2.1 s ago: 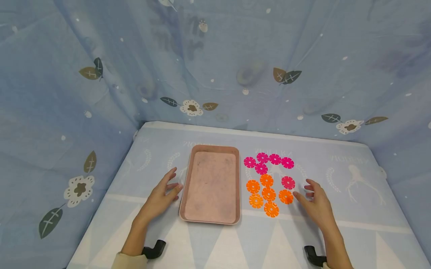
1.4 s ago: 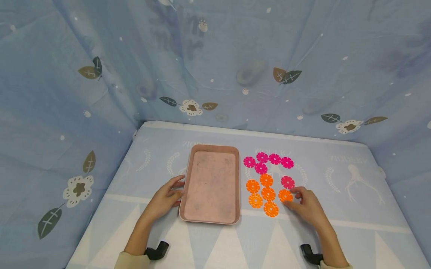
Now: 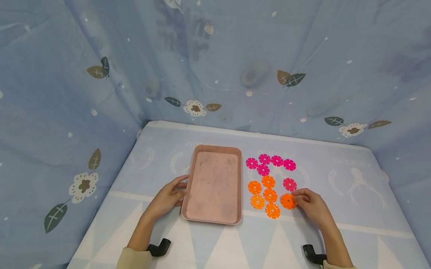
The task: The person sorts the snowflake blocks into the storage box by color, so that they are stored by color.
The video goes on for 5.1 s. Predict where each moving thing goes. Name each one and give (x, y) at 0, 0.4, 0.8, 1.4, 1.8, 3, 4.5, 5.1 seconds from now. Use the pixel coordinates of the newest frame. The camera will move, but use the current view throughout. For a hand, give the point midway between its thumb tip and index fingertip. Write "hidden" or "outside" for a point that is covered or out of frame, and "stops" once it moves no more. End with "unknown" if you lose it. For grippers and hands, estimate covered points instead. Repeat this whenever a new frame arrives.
orange snowflake block: (288, 201) (284, 192) (272, 177) (247, 156) (221, 148) (203, 156) stops
right hand: (292, 197) (287, 188) (276, 173) (249, 152) (222, 145) (207, 155) (252, 162) (268, 173)

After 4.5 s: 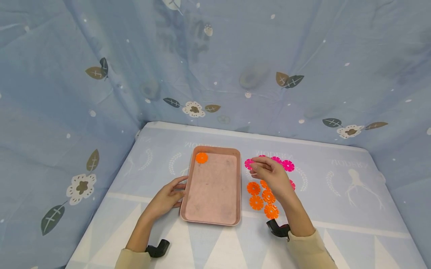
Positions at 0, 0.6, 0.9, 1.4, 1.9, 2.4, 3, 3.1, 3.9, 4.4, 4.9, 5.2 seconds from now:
orange snowflake block: (264, 184) (264, 184) (264, 184) (264, 184) (267, 182) (268, 182) (267, 178) (265, 175) (246, 160) (225, 152) (215, 158) (216, 159)
right hand: (250, 163) (267, 174) (271, 174) (271, 177) (268, 183) (272, 180) (271, 174) (270, 172) (250, 157) (227, 150) (217, 155) (218, 156)

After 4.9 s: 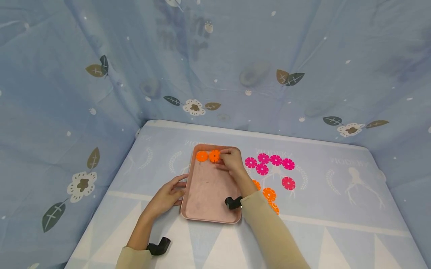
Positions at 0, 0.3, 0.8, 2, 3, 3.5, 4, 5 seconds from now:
right hand: (217, 153) (218, 154) (218, 153) (246, 159) (268, 182) (272, 188) (269, 194) (272, 191)

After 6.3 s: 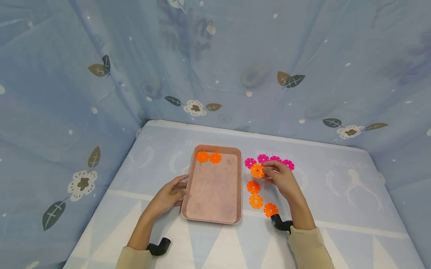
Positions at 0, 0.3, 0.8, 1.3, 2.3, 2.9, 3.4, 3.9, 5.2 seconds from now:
orange snowflake block: (257, 171) (248, 159) (232, 155) (229, 158) stops
right hand: (261, 167) (252, 156) (236, 152) (234, 152) (252, 151) (265, 172) (274, 191) (270, 208) (273, 204)

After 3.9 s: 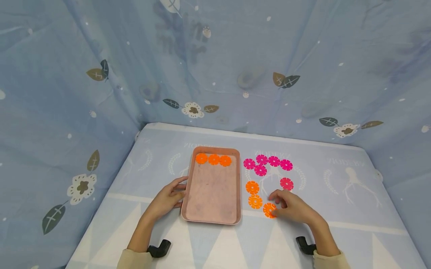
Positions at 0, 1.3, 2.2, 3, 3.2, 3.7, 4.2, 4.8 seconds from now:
orange snowflake block: (269, 210) (272, 209) (269, 201) (251, 174) (241, 170) (215, 160) (200, 165) (200, 171)
right hand: (269, 207) (271, 204) (269, 196) (253, 172) (244, 166) (218, 157) (204, 162) (203, 167)

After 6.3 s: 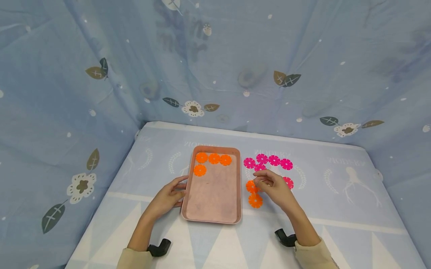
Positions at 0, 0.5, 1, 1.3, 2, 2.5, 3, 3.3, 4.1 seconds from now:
orange snowflake block: (255, 201) (255, 201) (255, 200) (255, 200) (256, 199) (257, 200) (257, 197) (257, 195) (243, 176)
right hand: (252, 179) (256, 193) (255, 201) (255, 201) (259, 197) (258, 197) (259, 195) (259, 191) (245, 172)

